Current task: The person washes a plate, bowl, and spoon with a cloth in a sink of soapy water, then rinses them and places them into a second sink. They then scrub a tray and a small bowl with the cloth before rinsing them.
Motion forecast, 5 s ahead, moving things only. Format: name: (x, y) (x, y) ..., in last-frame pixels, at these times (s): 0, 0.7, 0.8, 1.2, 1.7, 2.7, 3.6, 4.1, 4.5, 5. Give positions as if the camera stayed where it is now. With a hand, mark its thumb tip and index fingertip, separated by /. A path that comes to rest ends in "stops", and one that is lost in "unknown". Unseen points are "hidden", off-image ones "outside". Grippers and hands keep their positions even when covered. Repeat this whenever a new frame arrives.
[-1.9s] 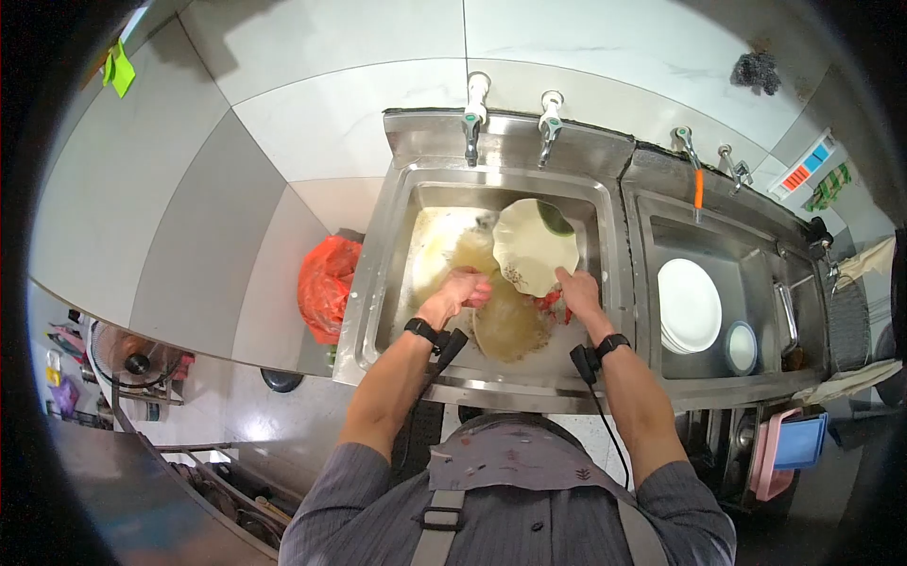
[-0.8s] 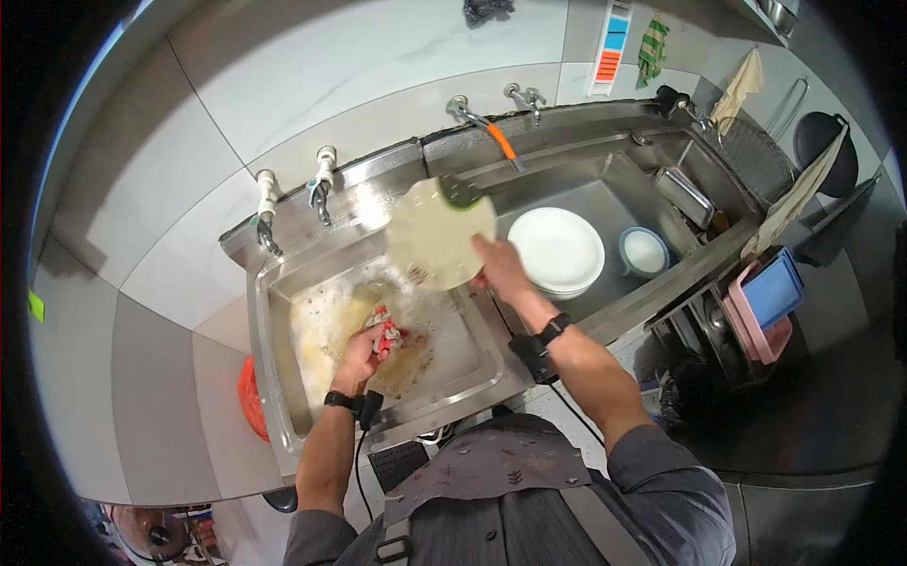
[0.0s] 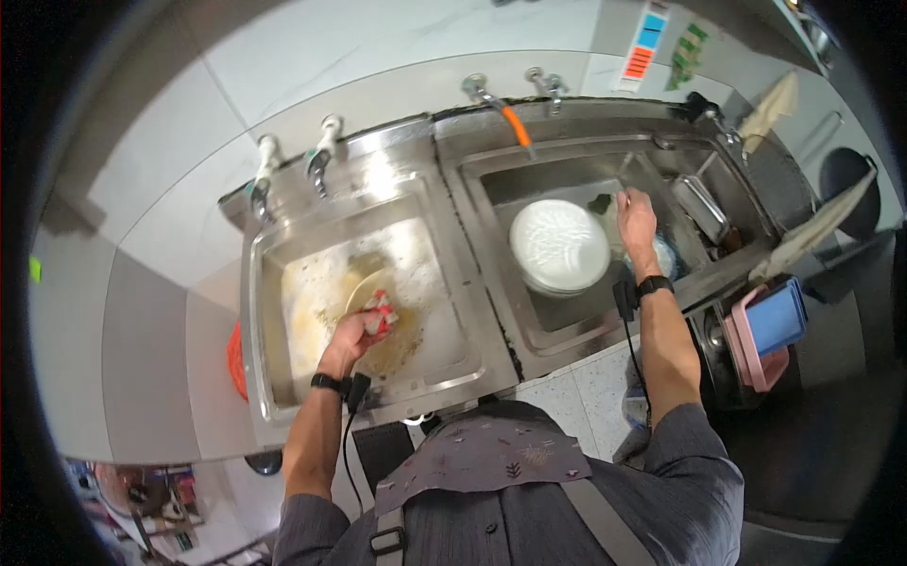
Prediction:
scalloped cream plate with green patch: (611, 224) (596, 204) stops
red and grey dishcloth: (378, 314) (377, 326) (379, 313) (381, 295) (343, 322) (327, 308) (316, 284) (317, 280) (391, 283) (371, 263)
round cream plate with green patch: (370, 294) (362, 304) (371, 310) (374, 311) (369, 332) (345, 288) (356, 302) (350, 315) (337, 300) (329, 279)
left hand: (378, 311)/(385, 306) (352, 322)/(349, 318) (344, 324)/(337, 320) (354, 327)/(354, 330) (327, 292)/(348, 304) (300, 296)/(314, 293) (297, 304)/(322, 301) (303, 315)/(317, 312) (305, 317)/(305, 308) (289, 296)/(303, 312)
right hand: (626, 192)/(635, 190) (378, 312)/(367, 300) (388, 298)/(379, 282) (380, 305)/(387, 282) (344, 338)/(340, 311) (322, 325)/(317, 305) (332, 303)/(313, 283) (334, 299)/(323, 278) (382, 283)/(390, 276) (375, 270)/(381, 262)

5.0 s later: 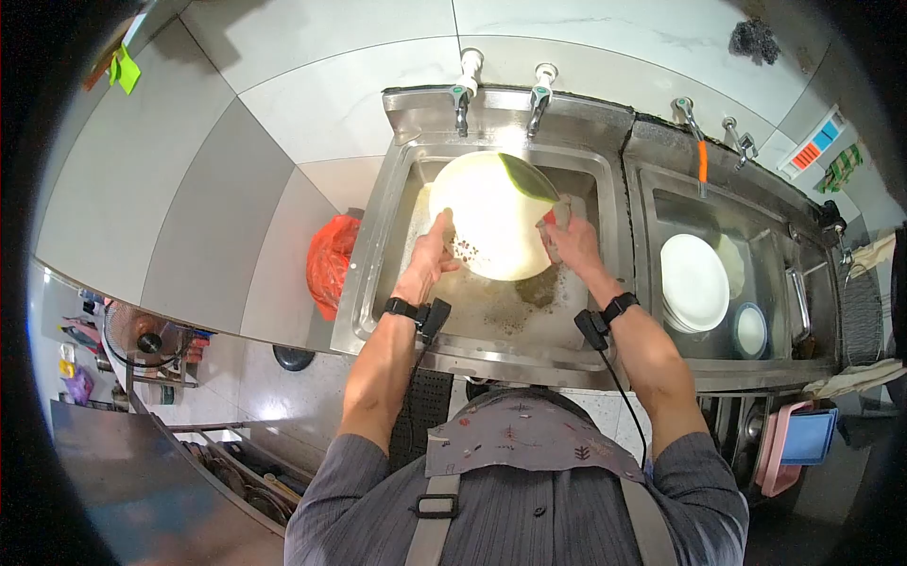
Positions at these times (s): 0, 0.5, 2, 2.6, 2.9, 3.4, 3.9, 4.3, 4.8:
red and grey dishcloth: (554, 222) (510, 253) (498, 241) (514, 220) (527, 248) (538, 278) (510, 268) stops
round cream plate with green patch: (495, 216) (475, 236) (477, 221) (494, 243) (471, 244) (461, 228) (480, 230) (565, 234) (762, 260)
left hand: (447, 215)/(442, 235) (446, 223)/(455, 222) (459, 237)/(460, 224) (468, 269)/(473, 249) (437, 268)/(439, 252) (408, 245)/(413, 236) (415, 252)/(424, 244) (475, 228)/(502, 227) (529, 218)/(542, 223)
right hand: (550, 229)/(555, 225) (512, 274)/(510, 243) (493, 248)/(507, 226) (501, 195)/(502, 186) (525, 221)/(521, 234) (520, 264)/(525, 266) (543, 236)/(554, 200) (641, 252)/(643, 241) (770, 312)/(772, 308)

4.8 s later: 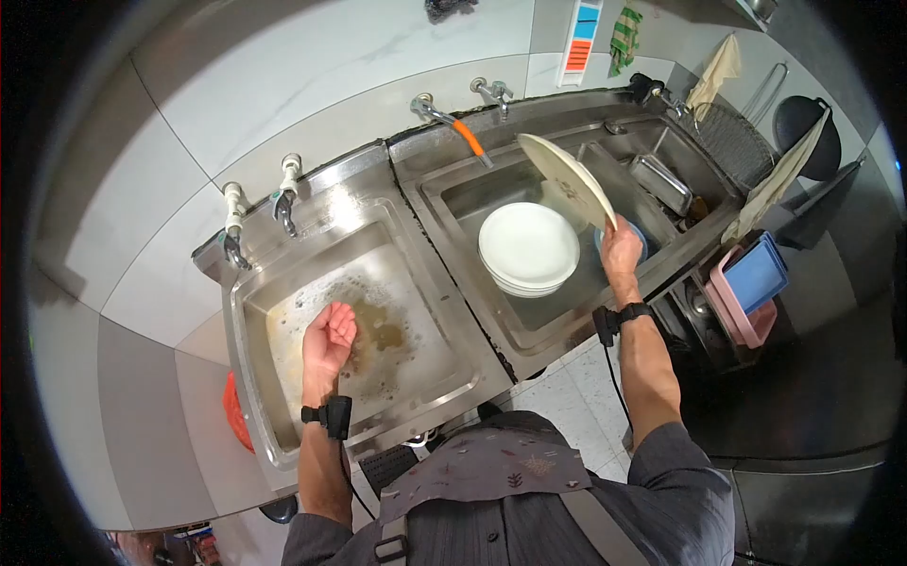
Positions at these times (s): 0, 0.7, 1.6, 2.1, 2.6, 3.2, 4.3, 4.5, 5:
red and grey dishcloth: (335, 355) (335, 355) (305, 342) (323, 352) (348, 353) (345, 307) (320, 300) (300, 315) (348, 304)
round cream plate with green patch: (567, 184) (583, 218) (594, 241) stops
left hand: (327, 305)/(339, 302) (416, 261)/(424, 262) (309, 359)/(305, 351) (313, 359)/(314, 361) (323, 353)/(327, 354) (325, 363)/(325, 351) (319, 362)/(314, 343) (321, 361)/(314, 341) (315, 363)/(307, 344)
right hand: (608, 222)/(609, 216) (602, 209)/(607, 200) (331, 364)/(309, 334) (362, 355)/(359, 349) (368, 359)/(369, 354) (347, 325)/(346, 305) (337, 321)/(329, 299) (318, 343)/(306, 324) (361, 316)/(364, 298)

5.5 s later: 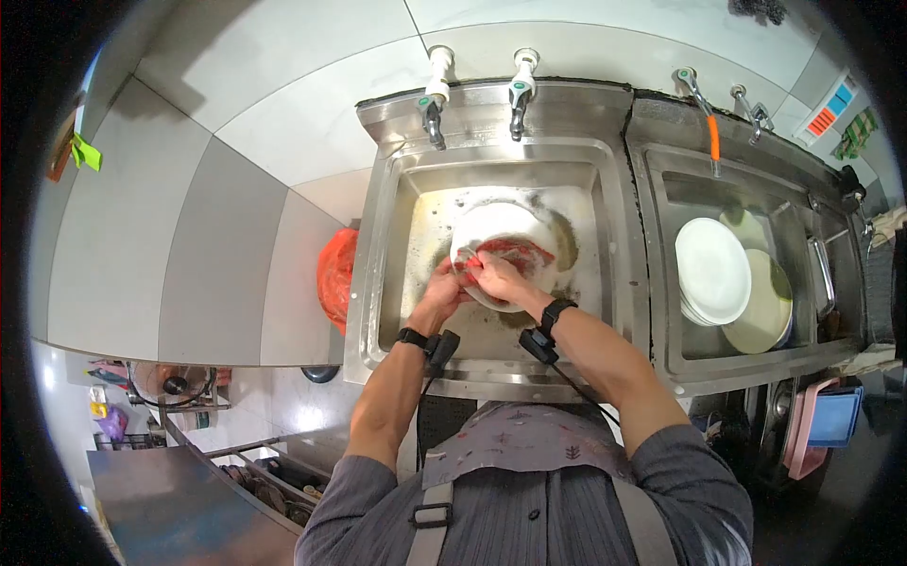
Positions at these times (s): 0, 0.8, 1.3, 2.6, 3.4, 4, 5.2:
red and grey dishcloth: (503, 256) (545, 216) (520, 221) (481, 259) (527, 250) (550, 256) (550, 256)
round white plate: (503, 253) (493, 242) (484, 244) (479, 267) (483, 271) (496, 237) (516, 244)
left hand: (470, 278)/(469, 252) (454, 266)/(454, 246) (434, 226)/(465, 245) (468, 293)/(472, 274) (465, 290)/(467, 273) (513, 291)/(509, 271) (485, 298)/(477, 300)
right hand: (471, 264)/(477, 255) (535, 236)/(535, 221) (524, 227)/(517, 215) (454, 303)/(449, 278) (505, 255)/(517, 252) (494, 251)/(498, 252) (551, 254)/(556, 243)

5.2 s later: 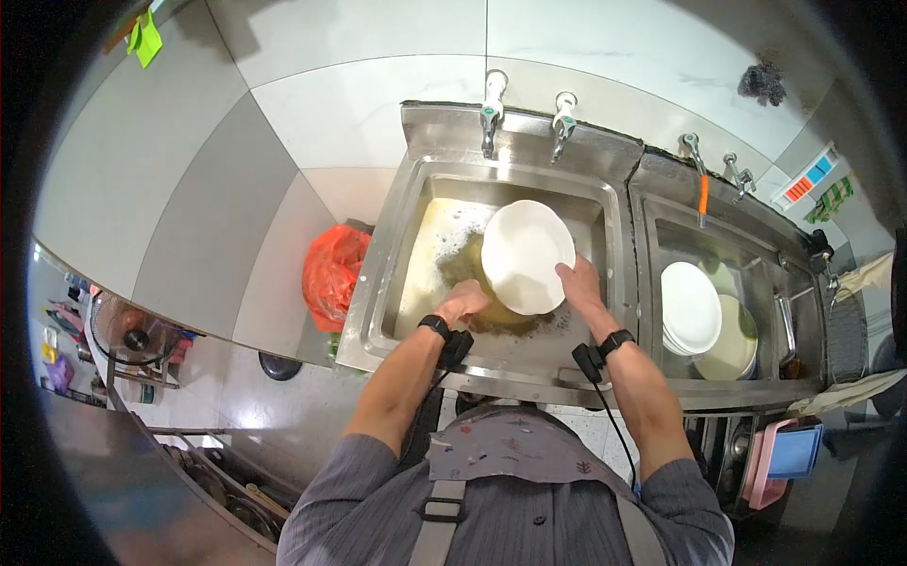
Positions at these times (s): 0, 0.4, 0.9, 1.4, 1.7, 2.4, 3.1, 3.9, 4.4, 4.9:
red and grey dishcloth: (543, 281) (543, 281) (543, 281) (543, 281) (543, 281) (543, 281) (550, 287) (505, 313) (488, 248) (513, 287)
round white plate: (529, 256) (518, 247) (493, 242) (649, 241) (767, 289) (737, 329) (719, 342) stops
round cream plate with green patch: hidden hidden hidden hidden hidden hidden hidden (490, 277) (487, 276) (495, 248)
left hand: (490, 303)/(481, 305) (486, 260)/(488, 254) (467, 252)/(463, 238) (580, 290)/(582, 287) (562, 290)/(564, 288) (503, 291)/(495, 287) (464, 271)/(454, 272) (459, 276)/(460, 276) (456, 284)/(465, 277) (470, 256)/(471, 255)
right hand: (562, 267)/(565, 260) (563, 265)/(558, 257) (552, 262)/(551, 264) (695, 276)/(688, 277) (780, 316)/(777, 322) (758, 333)/(760, 332) (542, 262)/(547, 244) (501, 313)/(501, 309) (489, 259)/(478, 234) (491, 295)/(485, 287)

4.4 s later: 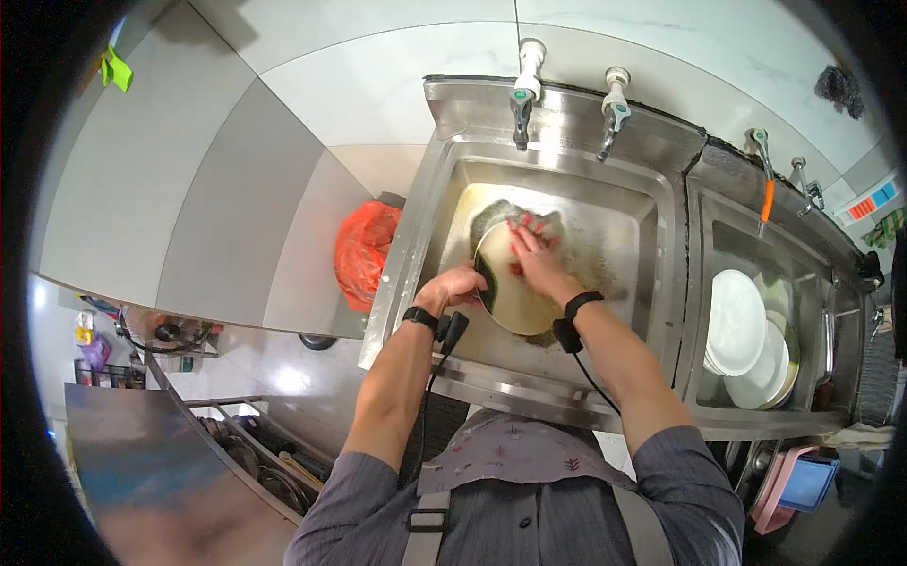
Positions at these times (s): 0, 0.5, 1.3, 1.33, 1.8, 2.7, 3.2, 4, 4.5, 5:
red and grey dishcloth: (527, 236) (556, 281) (549, 272) (544, 274) (585, 260) (578, 271) (561, 298) (575, 232) (590, 284) (572, 280)
round cream plate with green patch: (522, 277) (531, 247) (527, 244) (528, 243) (532, 259) (528, 269) (547, 275) (567, 297) (541, 258) (531, 259)
left hand: (486, 287)/(497, 277) (503, 256)/(505, 253) (498, 249)/(512, 255) (497, 249)/(509, 255) (497, 265)/(500, 263) (487, 245)/(501, 244) (497, 252)/(546, 263) (552, 321)/(556, 279) (524, 269)/(528, 255) (490, 261)/(494, 249)
right hand: (524, 257)/(513, 229) (525, 299)/(519, 288) (525, 293)/(525, 279) (522, 295)/(521, 280) (574, 270)/(575, 246) (586, 297)/(567, 269) (526, 322)/(517, 290) (559, 233)/(559, 213) (533, 289)/(546, 269) (544, 319)/(544, 276)

